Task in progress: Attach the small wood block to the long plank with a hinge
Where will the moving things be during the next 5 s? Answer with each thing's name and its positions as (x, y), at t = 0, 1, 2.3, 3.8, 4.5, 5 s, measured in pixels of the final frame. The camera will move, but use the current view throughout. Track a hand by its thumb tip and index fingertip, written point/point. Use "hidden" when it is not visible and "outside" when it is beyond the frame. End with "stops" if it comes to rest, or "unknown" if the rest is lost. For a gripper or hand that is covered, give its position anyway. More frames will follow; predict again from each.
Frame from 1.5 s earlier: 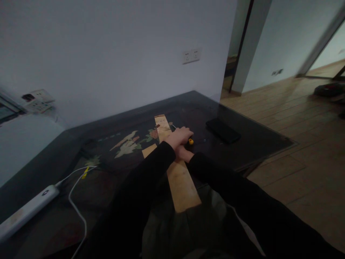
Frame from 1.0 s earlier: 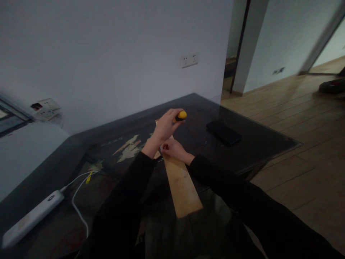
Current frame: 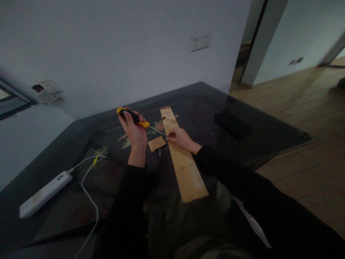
yellow and black screwdriver: (140, 122) (141, 121) (163, 112) stops
left hand: (123, 108)/(128, 110) (125, 108)/(130, 108) (168, 101)/(161, 94) (166, 103)/(163, 87) (166, 103)/(165, 88) (168, 104)/(166, 88)

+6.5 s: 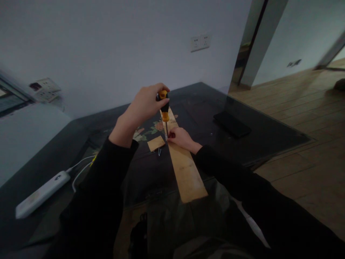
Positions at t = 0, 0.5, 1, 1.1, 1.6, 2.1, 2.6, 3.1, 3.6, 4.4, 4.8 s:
left hand: (170, 101)/(168, 94) (169, 104)/(163, 99) (168, 104)/(165, 99) (170, 103)/(165, 99) (166, 105)/(168, 100) (173, 103)/(166, 99) (171, 104)/(164, 100) (170, 103)/(165, 99) (171, 105)/(167, 101) (169, 108)/(168, 99) (169, 108)/(170, 98)
right hand: (167, 140)/(170, 139) (167, 139)/(169, 139) (167, 139)/(170, 139) (167, 139)/(170, 139) (167, 140)/(169, 138) (167, 139)/(169, 139) (167, 140)/(169, 139) (167, 140)/(169, 139) (169, 139)/(169, 139) (172, 139)/(169, 137) (176, 110)/(170, 104)

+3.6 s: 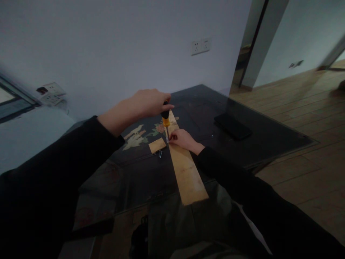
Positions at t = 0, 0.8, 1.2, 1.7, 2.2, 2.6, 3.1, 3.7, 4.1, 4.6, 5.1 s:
left hand: (172, 109)/(168, 104) (170, 111)/(169, 102) (170, 111)/(170, 101) (159, 120)/(156, 109) (168, 141)/(171, 143) (169, 141)/(170, 144) (170, 142)/(170, 142) stops
right hand: (169, 142)/(170, 141) (173, 141)/(170, 139) (176, 113)/(170, 107) (166, 111)/(158, 109) (163, 111)/(159, 110) (159, 111)/(159, 108) (161, 113)/(160, 109) (155, 107)/(163, 104) (162, 111)/(160, 107) (155, 112)/(160, 107) (159, 108)/(166, 106)

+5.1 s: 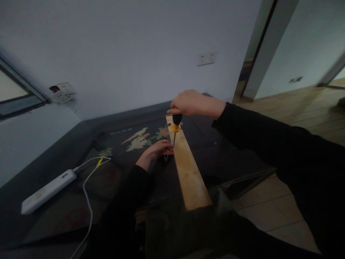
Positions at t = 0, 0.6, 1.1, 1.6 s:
right hand: (169, 113)/(174, 111) (170, 109)/(174, 109) (175, 115)/(173, 117) (171, 115)/(174, 110)

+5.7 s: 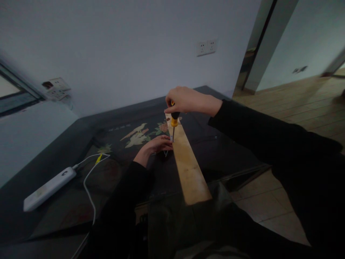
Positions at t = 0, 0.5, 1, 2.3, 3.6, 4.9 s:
yellow and black screwdriver: (175, 120) (172, 112) (200, 106) (201, 128) stops
left hand: (172, 144)/(171, 139) (171, 144)/(170, 139) (173, 143)/(173, 140) (170, 137)/(169, 139) (162, 136)/(162, 136) (160, 135)/(160, 137)
right hand: (166, 113)/(170, 108) (168, 105)/(168, 103) (203, 101)/(202, 99) (202, 133)/(201, 128) (169, 144)/(169, 138) (169, 143)/(169, 138)

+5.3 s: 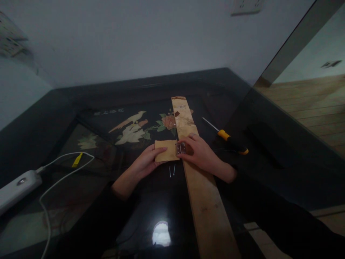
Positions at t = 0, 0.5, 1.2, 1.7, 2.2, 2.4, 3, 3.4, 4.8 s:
yellow and black screwdriver: (225, 136) (225, 136) (225, 136) (225, 136) (225, 136) (225, 136) (225, 136) (225, 136) (225, 113)
small silver screw: (174, 170) (174, 170) (176, 169) (177, 168) (180, 140) (178, 140) (176, 143) (176, 143) (179, 144)
right hand: (178, 154)/(178, 144) (180, 153)/(179, 144) (171, 168)/(171, 169) (181, 167)/(178, 169) (187, 139)/(183, 140) (182, 137)/(179, 141) (178, 141)/(172, 143) (179, 142)/(172, 144) (242, 113)/(241, 107)

